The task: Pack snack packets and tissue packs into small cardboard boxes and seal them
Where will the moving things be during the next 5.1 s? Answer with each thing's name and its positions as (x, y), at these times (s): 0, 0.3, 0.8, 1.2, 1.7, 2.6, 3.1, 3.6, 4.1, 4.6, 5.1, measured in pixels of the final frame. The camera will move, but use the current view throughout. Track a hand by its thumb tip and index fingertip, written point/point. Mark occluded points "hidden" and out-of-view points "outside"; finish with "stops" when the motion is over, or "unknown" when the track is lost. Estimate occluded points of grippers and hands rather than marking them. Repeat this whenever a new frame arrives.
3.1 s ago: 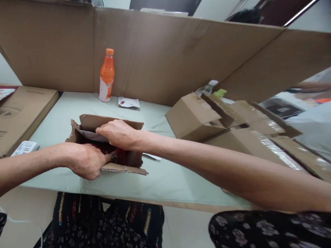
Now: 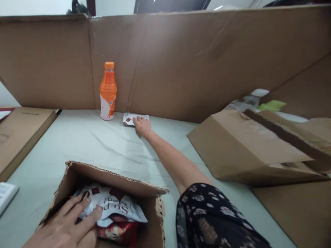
small cardboard box with torn flaps: (109, 210) (109, 215) (116, 211) (104, 213) (102, 202) (104, 198) (98, 196) (143, 208) (319, 229) outside outside
white and brown snack packet: (134, 120) (150, 115) (112, 188) (113, 189) outside stops
pale green tablecloth: (155, 172) (155, 172) (155, 172) (155, 172) (155, 172) (155, 172) (155, 172) (155, 172) (155, 172) (155, 172) (134, 201)
left hand: (80, 242)/(92, 239) outside/(99, 232) outside/(95, 242) outside (52, 213)/(61, 178) (66, 197)/(74, 179) unknown
right hand: (129, 123)/(131, 118) (147, 114)/(145, 118) (120, 209)/(116, 214) (106, 206)/(100, 202) (151, 227)/(130, 201) outside/(120, 204) outside/(129, 196) outside/(176, 221) outside (200, 220)/(197, 199) (153, 189)/(153, 173)

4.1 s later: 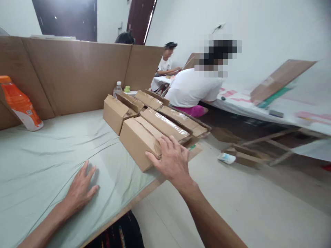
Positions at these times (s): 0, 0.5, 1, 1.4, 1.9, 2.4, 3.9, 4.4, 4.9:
pale green tablecloth: (72, 162) (72, 162) (74, 187) (65, 180) (69, 177) (71, 165) (87, 159) (83, 161) (73, 178)
left hand: (94, 183)/(96, 168) (99, 192)/(99, 178) (115, 230)/(109, 199) (94, 211)/(98, 192) (110, 212)/(109, 187) (116, 234)/(120, 202) (118, 215)/(123, 221) (120, 220)/(123, 224) (118, 241)/(122, 236)
right hand: (149, 150)/(155, 139) (103, 166)/(100, 156) (92, 170)/(90, 159) (111, 200)/(104, 185) (124, 217)/(114, 206) (148, 191)/(143, 186) unknown

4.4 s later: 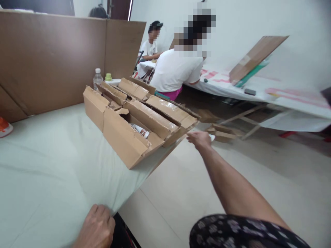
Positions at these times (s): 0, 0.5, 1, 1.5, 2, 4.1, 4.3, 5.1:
small cardboard box with torn flaps: (129, 138) (128, 139) (90, 167) (27, 209) (48, 219) (33, 199) (35, 199) (40, 198)
white and brown snack packet: hidden hidden hidden outside outside (89, 163) (89, 162) (16, 151)
white and brown snack packet: hidden hidden hidden outside outside (87, 160) (87, 159) (15, 143)
white and brown snack packet: (140, 131) (140, 131) (140, 131) (140, 131) (140, 131) (87, 155) (87, 155) (13, 136)
pale green tablecloth: (62, 169) (46, 194) (85, 204) stops
left hand: (106, 226)/(109, 230) outside (18, 240)/(21, 215) outside outside outside unknown
right hand: (185, 121)/(188, 120) (133, 145)/(133, 140) (83, 187)/(78, 197) (48, 235)/outside (12, 244)/outside (88, 158)/(87, 155) (88, 156)/(87, 156) (24, 133)/(24, 133)

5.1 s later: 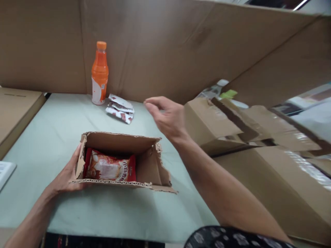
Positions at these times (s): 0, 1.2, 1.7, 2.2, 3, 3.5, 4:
small cardboard box with torn flaps: (120, 163) (122, 169) (88, 148) outside outside stops
small plain cardboard box: (213, 126) (213, 126) (213, 126) (213, 126) (213, 126) (196, 124) (147, 194)
red and white snack bag: (110, 167) (124, 110) stops
left hand: (88, 184)/(81, 143) (93, 187)/(81, 142) (75, 170)/(56, 135) (14, 110)/outside (64, 138)/(57, 126) (87, 172)/(88, 158) (105, 210)/(95, 146)
right hand: (145, 105)/(141, 104) (147, 102)/(146, 105) (137, 147)/(133, 150) (136, 150)/(134, 149) (152, 139)/(148, 137) (210, 121)/(207, 116) outside/(184, 239)

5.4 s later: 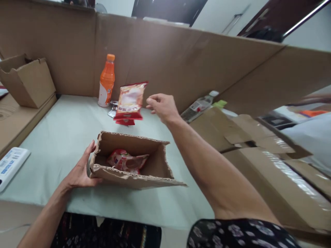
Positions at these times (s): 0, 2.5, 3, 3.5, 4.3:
small plain cardboard box: (132, 162) (64, 87) (68, 89) stops
cardboard box with shiny tape strip: (274, 186) (274, 186) (274, 186) (256, 182) (146, 181)
left hand: (102, 181)/(92, 140) (73, 108)/(49, 104) (102, 152)/(98, 143) (106, 161)/(104, 148) (108, 190)/(105, 143)
right hand: (145, 94)/(148, 101) (133, 139)/(130, 139) (220, 151)/(227, 142) (252, 170)/(259, 174) (150, 181)/(137, 189)

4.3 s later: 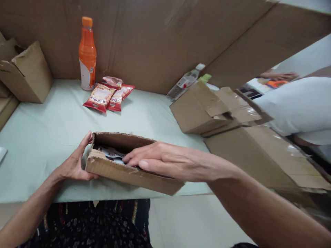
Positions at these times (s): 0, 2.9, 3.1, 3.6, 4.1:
small brown cardboard box: (199, 109) (185, 113) (169, 133) (150, 168) (146, 172)
bunch of white snack packets: (113, 156) (136, 87) stops
bunch of white and brown snack packets: hidden hidden (186, 122) (186, 122) (134, 160)
left hand: (97, 178)/(89, 132) (66, 128)/(29, 93) (99, 144)/(82, 108) (117, 187)/(113, 133) (121, 187)/(116, 136)
right hand: (134, 165)/(122, 174) (200, 113)/(195, 112) (198, 138)/(190, 141) (197, 182)/(172, 165) (153, 169)/(143, 164)

